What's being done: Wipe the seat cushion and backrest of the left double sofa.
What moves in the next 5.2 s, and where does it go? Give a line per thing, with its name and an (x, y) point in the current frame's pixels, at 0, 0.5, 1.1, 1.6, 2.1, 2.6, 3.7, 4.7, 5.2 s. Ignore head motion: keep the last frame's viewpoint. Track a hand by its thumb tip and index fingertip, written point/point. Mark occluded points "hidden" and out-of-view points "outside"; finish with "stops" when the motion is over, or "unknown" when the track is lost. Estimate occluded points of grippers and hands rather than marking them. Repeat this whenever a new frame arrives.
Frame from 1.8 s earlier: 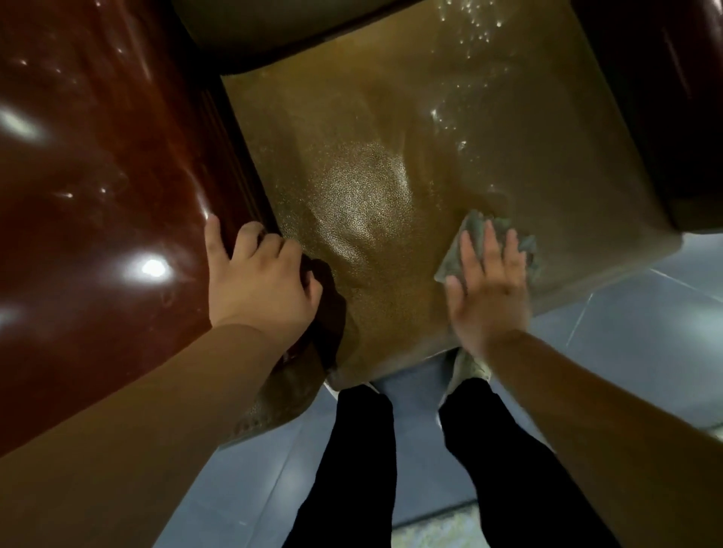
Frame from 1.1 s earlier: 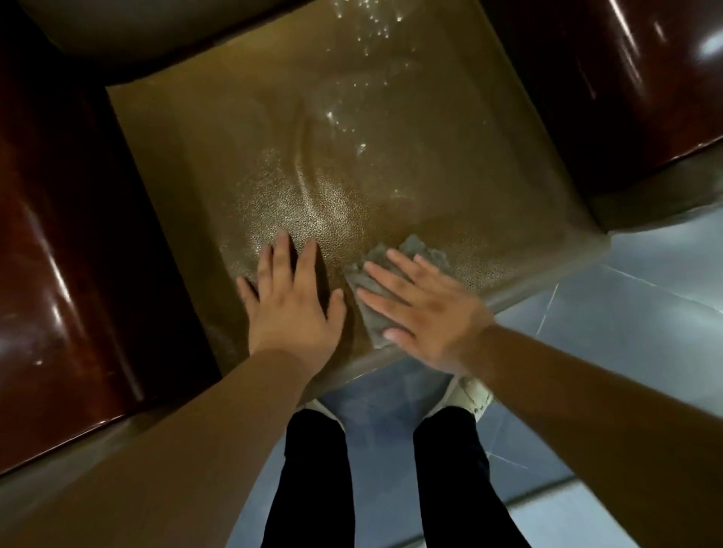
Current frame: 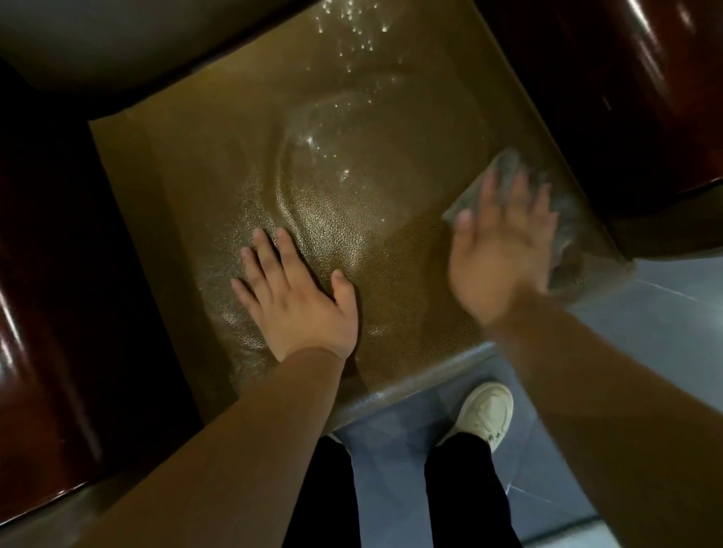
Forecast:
gray cleaning cloth: (508, 209) (424, 226) (383, 229) (386, 182) (409, 129) (385, 140) (307, 155) (334, 38) (333, 26)
left hand: (330, 272)/(274, 234) (331, 274)/(275, 233) (304, 268)/(275, 227) (269, 230)/(235, 190) (275, 234)/(236, 192) (277, 233)/(238, 190) (260, 183)/(235, 148) (247, 168)/(218, 136) (210, 124)/(179, 99)
right hand: (470, 209)/(498, 164) (379, 249)/(391, 200) (365, 266)/(345, 216) (361, 212)/(356, 165) (379, 145)/(389, 109) (346, 173)/(358, 128) (303, 186)/(276, 148) (315, 61)/(312, 30) (299, 40)/(315, 20)

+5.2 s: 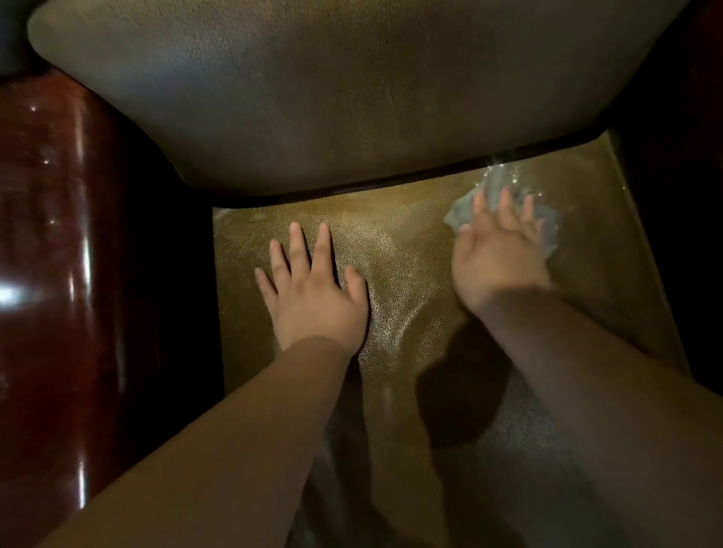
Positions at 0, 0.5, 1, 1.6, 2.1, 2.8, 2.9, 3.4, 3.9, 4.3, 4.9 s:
gray cleaning cloth: (502, 215) (437, 214) (361, 227) (415, 206) (433, 206) (497, 207) (523, 198) (597, 166) (583, 175) (593, 161) (603, 201)
left hand: (344, 266)/(316, 225) (346, 272)/(318, 231) (338, 266)/(309, 234) (349, 274)/(312, 233) (348, 276)/(303, 235) (452, 221)/(433, 176) (448, 222)/(433, 178) (448, 231)/(426, 187) (443, 236)/(415, 188) (445, 235)/(416, 187) (449, 235)/(423, 189)
right hand: (467, 223)/(478, 191) (403, 226)/(400, 191) (330, 251)/(321, 220) (387, 216)/(393, 187) (403, 208)/(403, 186) (464, 219)/(456, 187) (505, 202)/(492, 170) (578, 159)/(582, 144) (546, 167)/(556, 160) (572, 156)/(575, 157) (573, 199)/(598, 185)

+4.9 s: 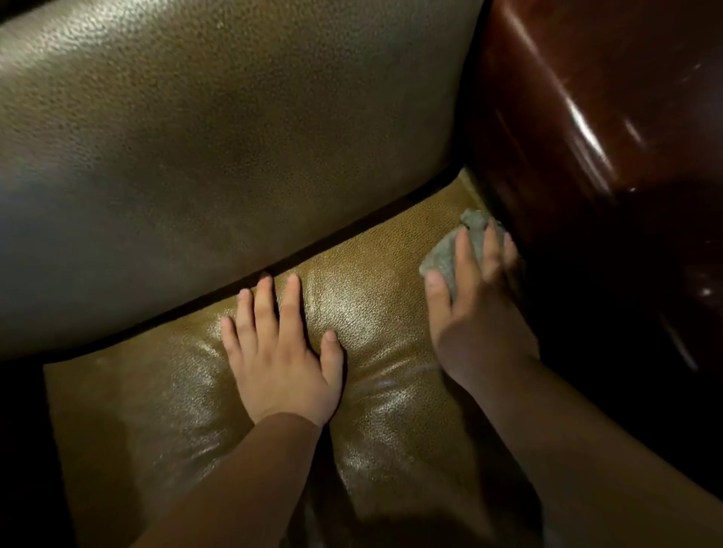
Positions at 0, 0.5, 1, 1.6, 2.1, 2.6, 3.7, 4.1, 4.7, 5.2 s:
gray cleaning cloth: (469, 255) (487, 294) (529, 403) (562, 396) (588, 473) outside outside outside outside outside
left hand: (323, 327)/(284, 279) (323, 325)/(284, 278) (333, 331)/(301, 281) (434, 458)/(414, 380) (435, 459)/(414, 383) (441, 462)/(418, 386) outside/(389, 476) outside outside outside
right hand: (432, 268)/(465, 232) (453, 316)/(485, 266) (490, 432)/(501, 356) (524, 408)/(543, 347) (545, 497)/(560, 416) outside/(578, 537) outside outside outside outside

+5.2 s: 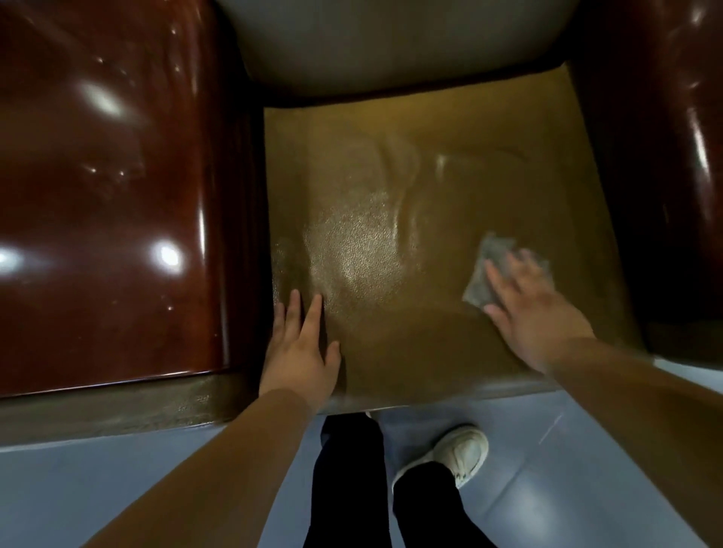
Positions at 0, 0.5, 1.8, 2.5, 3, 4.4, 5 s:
gray cleaning cloth: (506, 275) (421, 325) hidden hidden hidden outside outside
left hand: (335, 336)/(315, 290) (338, 372)/(322, 370) unknown
right hand: (492, 298)/(495, 258) (423, 337)/(415, 335) unknown

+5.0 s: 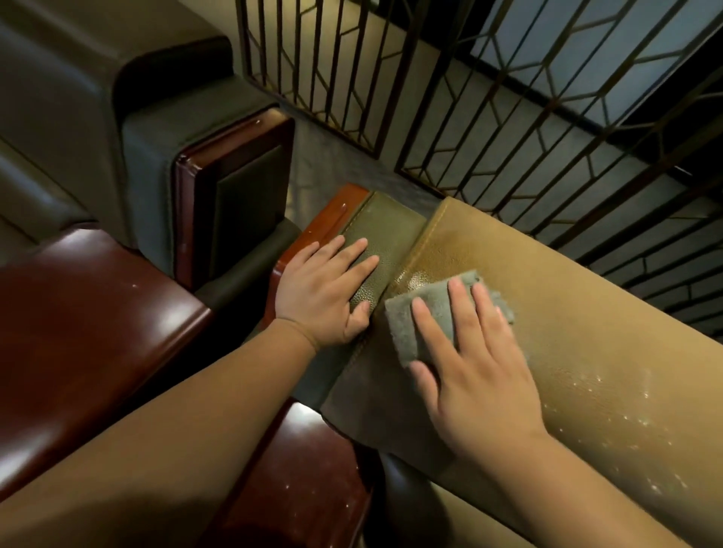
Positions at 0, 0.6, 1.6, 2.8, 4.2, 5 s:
gray cleaning cloth: (446, 319) (455, 241) (525, 263) (562, 347) (663, 437) (684, 410)
left hand: (365, 300)/(366, 260) (364, 297)/(367, 258) (366, 301)/(364, 264) (502, 288)/(496, 241) (580, 351)/(562, 287) (606, 377)/(597, 326)
right hand: (413, 363)/(423, 302) (429, 236)/(449, 204) (506, 249)/(516, 228) (550, 346)/(550, 302) (649, 471)/(658, 409) (652, 418)/(645, 364)

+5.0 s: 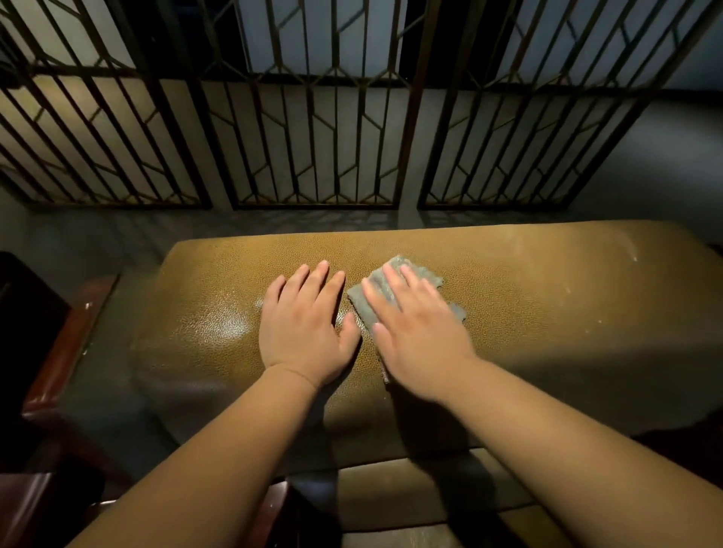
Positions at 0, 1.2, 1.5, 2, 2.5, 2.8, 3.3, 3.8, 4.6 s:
gray cleaning cloth: (402, 303) (424, 259) (501, 276) (552, 304) (640, 318) (636, 313) (697, 296) (670, 279) (609, 242)
left hand: (345, 314)/(332, 276) (346, 317)/(331, 287) (345, 318)/(329, 288) (346, 313)/(334, 279) (468, 303)/(437, 262) (526, 297)/(499, 258) (515, 298)/(490, 259) (515, 297)/(491, 260) (514, 301)/(485, 266)
right hand: (379, 325)/(372, 284) (397, 262)/(404, 235) (488, 271)/(494, 247) (525, 307)/(538, 278) (609, 314)/(630, 286) (623, 322)/(626, 283) (687, 290)/(684, 268) (638, 269)/(634, 250) (586, 224)/(586, 209)

